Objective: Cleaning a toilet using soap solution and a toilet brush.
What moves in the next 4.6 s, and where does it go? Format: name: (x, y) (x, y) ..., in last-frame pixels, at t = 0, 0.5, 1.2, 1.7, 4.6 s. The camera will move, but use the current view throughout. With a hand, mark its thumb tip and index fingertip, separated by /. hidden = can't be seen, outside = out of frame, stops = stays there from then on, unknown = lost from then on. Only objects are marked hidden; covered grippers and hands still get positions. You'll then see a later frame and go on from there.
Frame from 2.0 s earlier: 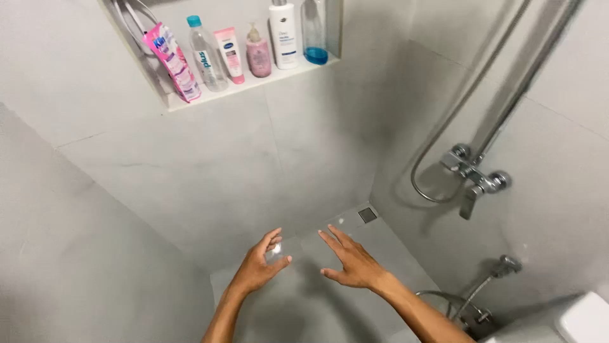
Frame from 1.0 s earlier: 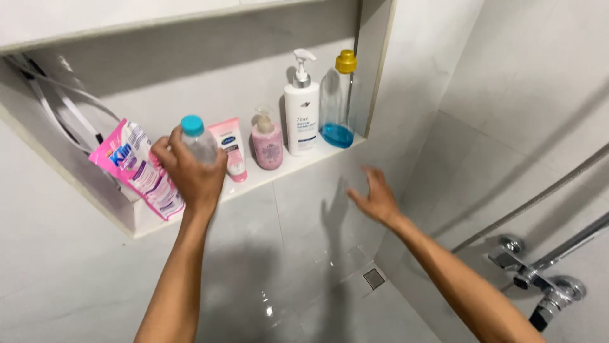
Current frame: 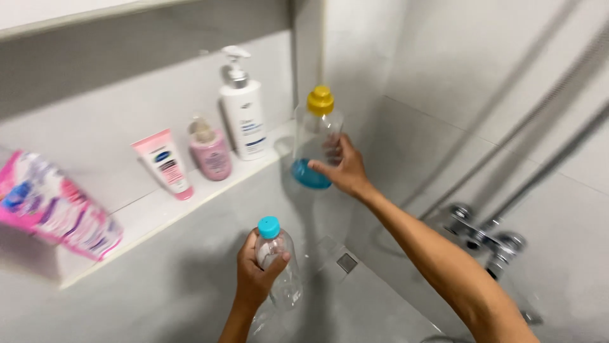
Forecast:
small clear plastic water bottle: (279, 268) outside outside hidden hidden
teal bottle cap: (269, 227) (430, 326) outside hidden hidden
large clear bottle of blue soap: (316, 145) (426, 306) outside hidden hidden
yellow bottle cap: (321, 99) (440, 267) outside hidden hidden
left hand: (289, 255)/(278, 234) outside/(408, 318) outside outside unknown
right hand: (312, 163)/(329, 139) (421, 338)/(428, 280) outside outside outside

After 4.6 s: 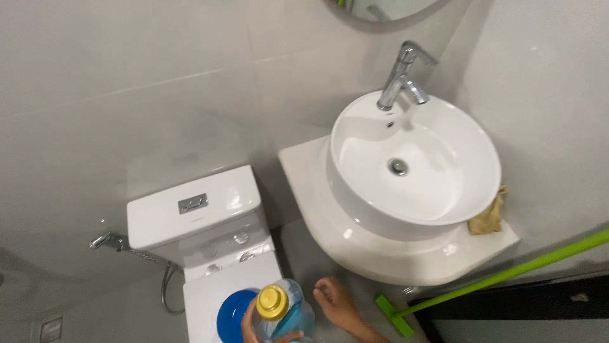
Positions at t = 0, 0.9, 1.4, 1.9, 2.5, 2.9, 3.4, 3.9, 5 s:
small clear plastic water bottle: hidden (453, 171) (428, 175) (383, 145) (408, 150) (413, 165) (414, 160) (407, 150) (385, 152)
teal bottle cap: hidden (443, 152) (418, 166) (360, 133) (406, 134) (420, 133) (453, 117) (407, 201) (420, 192)
large clear bottle of blue soap: hidden outside (571, 64) (540, 106) outside outside outside outside outside
yellow bottle cap: hidden (459, 93) (465, 116) (491, 130) (500, 123) (507, 117) (507, 117) (507, 117) (496, 120)
right hand: (316, 293)/(318, 288) (451, 123)/(447, 83) (443, 136)/(449, 116) (472, 141)/(489, 126) (449, 126)/(459, 105) (419, 141)/(414, 140) (449, 133)/(449, 122) (405, 213)/(415, 202) (466, 141)/(478, 129)

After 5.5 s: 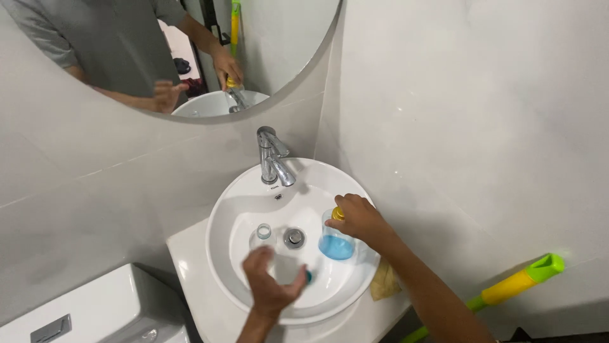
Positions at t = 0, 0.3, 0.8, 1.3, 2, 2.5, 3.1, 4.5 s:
small clear plastic water bottle: (263, 246) (263, 246) (263, 246) (263, 246) (263, 246) (265, 244) (275, 238) (276, 246)
large clear bottle of blue soap: (338, 237) (345, 230) (349, 231) (344, 230) (320, 245) (309, 214) (298, 197) (301, 189)
yellow bottle cap: (339, 214) (338, 219) (339, 220) (360, 217) (294, 243) stops
left hand: (303, 265)/(267, 243) (364, 242)/(327, 214) (360, 245)/(332, 210) (353, 248)/(319, 212) (344, 252)/(299, 215) (284, 254)/(250, 223) (288, 253)/(276, 219) (287, 265)/(281, 229)
right hand: (328, 223)/(341, 210) (331, 227)/(337, 207) (338, 232)/(330, 214) (356, 224)/(360, 212) (333, 268)/(315, 211) (324, 235)/(325, 197) (323, 207)/(303, 182) (319, 203)/(294, 187)

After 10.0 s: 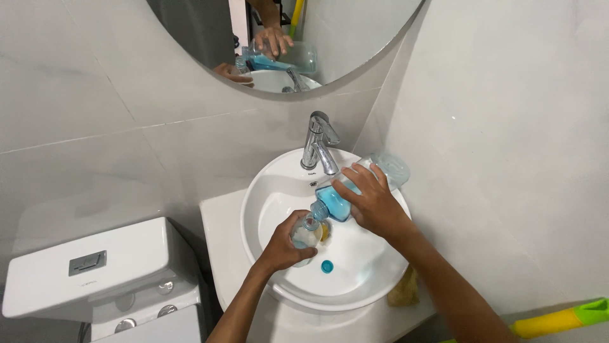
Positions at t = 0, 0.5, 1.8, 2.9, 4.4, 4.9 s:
small clear plastic water bottle: (304, 238) (301, 233) (290, 227) (296, 229) stops
large clear bottle of blue soap: (360, 188) (341, 211) (370, 215) (370, 215) (217, 278) (212, 223)
yellow bottle cap: (324, 231) (324, 231) (324, 231) (386, 187) (187, 258) (203, 206)
left hand: (316, 255)/(314, 219) (311, 252)/(309, 213) (306, 241)/(288, 213) (348, 271)/(329, 239) (244, 278)/(195, 241) (232, 224)/(192, 208)
right hand: (357, 205)/(334, 183) (342, 227)/(344, 192) (336, 247)/(346, 243) (377, 198)/(384, 179) (200, 279)/(194, 251) (327, 251)/(335, 233)

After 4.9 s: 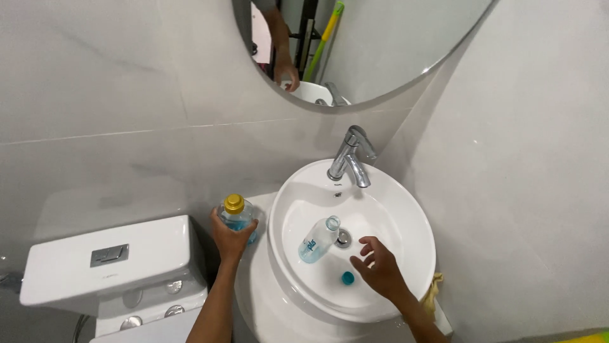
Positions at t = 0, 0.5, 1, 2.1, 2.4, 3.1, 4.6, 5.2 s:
small clear plastic water bottle: (319, 240) (334, 225) (370, 227) (370, 221) (370, 221) (373, 225) (235, 310) outside
teal bottle cap: (347, 278) (347, 278) (347, 278) (347, 278) (347, 278) (347, 278) hidden (164, 268)
large clear bottle of blue soap: (238, 221) (253, 215) stops
yellow bottle cap: (234, 203) (254, 196) stops
left hand: (257, 223)/(220, 204) (245, 235)/(218, 220) (376, 159)/(378, 144) (379, 143)/(379, 133) (378, 144)/(379, 134) (345, 206)/(347, 166) (248, 321)/(242, 282) outside/(189, 339)
right hand: (352, 257)/(360, 241) (320, 223)/(342, 209) (350, 221)/(363, 199) (350, 223)/(359, 197) (350, 221)/(359, 197) (351, 233)/(362, 206) (235, 286)/(254, 264) (147, 282)/(121, 306)

